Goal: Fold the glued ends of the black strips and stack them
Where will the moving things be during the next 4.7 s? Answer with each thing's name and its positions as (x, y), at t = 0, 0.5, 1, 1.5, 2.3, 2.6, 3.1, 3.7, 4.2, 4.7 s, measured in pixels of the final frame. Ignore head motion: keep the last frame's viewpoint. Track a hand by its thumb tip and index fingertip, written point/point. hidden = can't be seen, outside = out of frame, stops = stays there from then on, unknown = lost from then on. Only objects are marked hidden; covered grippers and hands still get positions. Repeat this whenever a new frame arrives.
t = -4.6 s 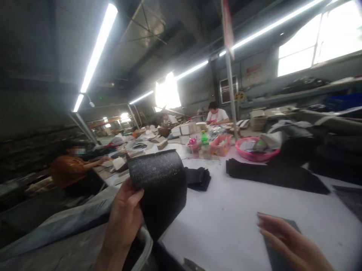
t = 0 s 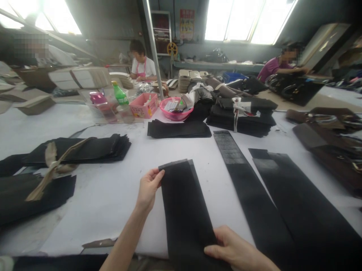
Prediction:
long black strip: (187, 218) (195, 213) (191, 203) (191, 198) (191, 193) stops
left hand: (165, 171)/(164, 170) (175, 172)/(174, 173) (177, 170)/(173, 175) (175, 167)/(173, 172) (176, 168)/(175, 172) stops
right hand: (206, 255)/(205, 260) (202, 176)/(201, 173) (195, 167)/(196, 171) (194, 164)/(195, 168) (195, 158)/(196, 161) (195, 158)/(196, 162) (199, 156)/(198, 161) (203, 155)/(203, 159) stops

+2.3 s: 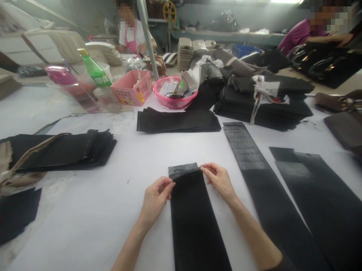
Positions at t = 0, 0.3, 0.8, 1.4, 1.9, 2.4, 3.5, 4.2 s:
long black strip: (197, 224) (198, 225) (198, 226) (198, 225) (199, 222) (199, 221) (202, 236) (204, 266)
right hand: (202, 168)/(202, 168) (202, 167)/(202, 170) (207, 164)/(206, 169) (212, 162)/(212, 166) (217, 160)/(216, 166) (215, 161)/(215, 164) (223, 174)/(222, 170) (258, 226)/(249, 219)

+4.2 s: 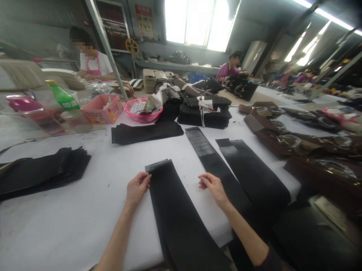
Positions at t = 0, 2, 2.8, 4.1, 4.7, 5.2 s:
long black strip: (178, 218) (179, 216) (172, 197) (167, 182) stops
left hand: (152, 176)/(150, 177) (151, 175)/(150, 178) (147, 170)/(147, 175) (147, 166)/(147, 173) stops
right hand: (201, 177)/(199, 178) outside/(200, 250) (169, 163)/(174, 169) (168, 162)/(172, 168) stops

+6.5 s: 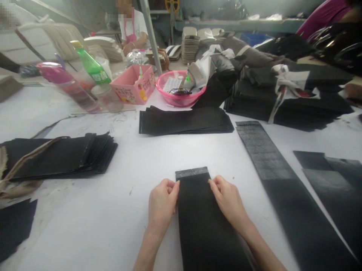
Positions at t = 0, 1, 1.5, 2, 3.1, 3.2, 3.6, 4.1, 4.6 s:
left hand: (179, 181)/(177, 192) (180, 184)/(177, 189) (180, 189)/(182, 185) (180, 178)/(179, 185) (180, 177)/(178, 184) (181, 177)/(178, 183) (180, 180)/(181, 174) (179, 183)/(184, 172) (178, 181)/(181, 174)
right hand: (211, 180)/(214, 190) (207, 182)/(215, 191) (211, 180)/(216, 189) (209, 179)/(215, 186) (209, 180)/(207, 173) (209, 181)/(204, 172) (210, 181)/(203, 171) (212, 179)/(208, 171) (212, 178)/(208, 172)

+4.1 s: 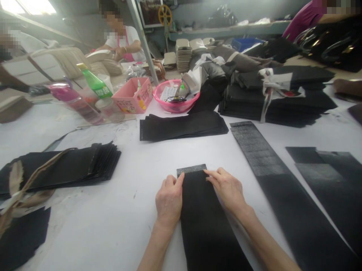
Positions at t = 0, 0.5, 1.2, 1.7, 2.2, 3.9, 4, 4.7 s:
long black strip: (206, 223) (209, 227) (209, 232) (209, 232) (209, 232) (209, 232) (209, 232) (209, 221)
left hand: (178, 184)/(183, 173) (178, 182)/(180, 175) (177, 182)/(177, 181) (197, 198)/(198, 199) (163, 211)/(168, 227) unknown
right hand: (209, 178)/(205, 171) (209, 178)/(205, 172) (213, 174)/(215, 178) (199, 195)/(204, 199) (210, 177)/(208, 183) (197, 173)/(193, 165) (194, 172)/(191, 165) (193, 170)/(191, 167)

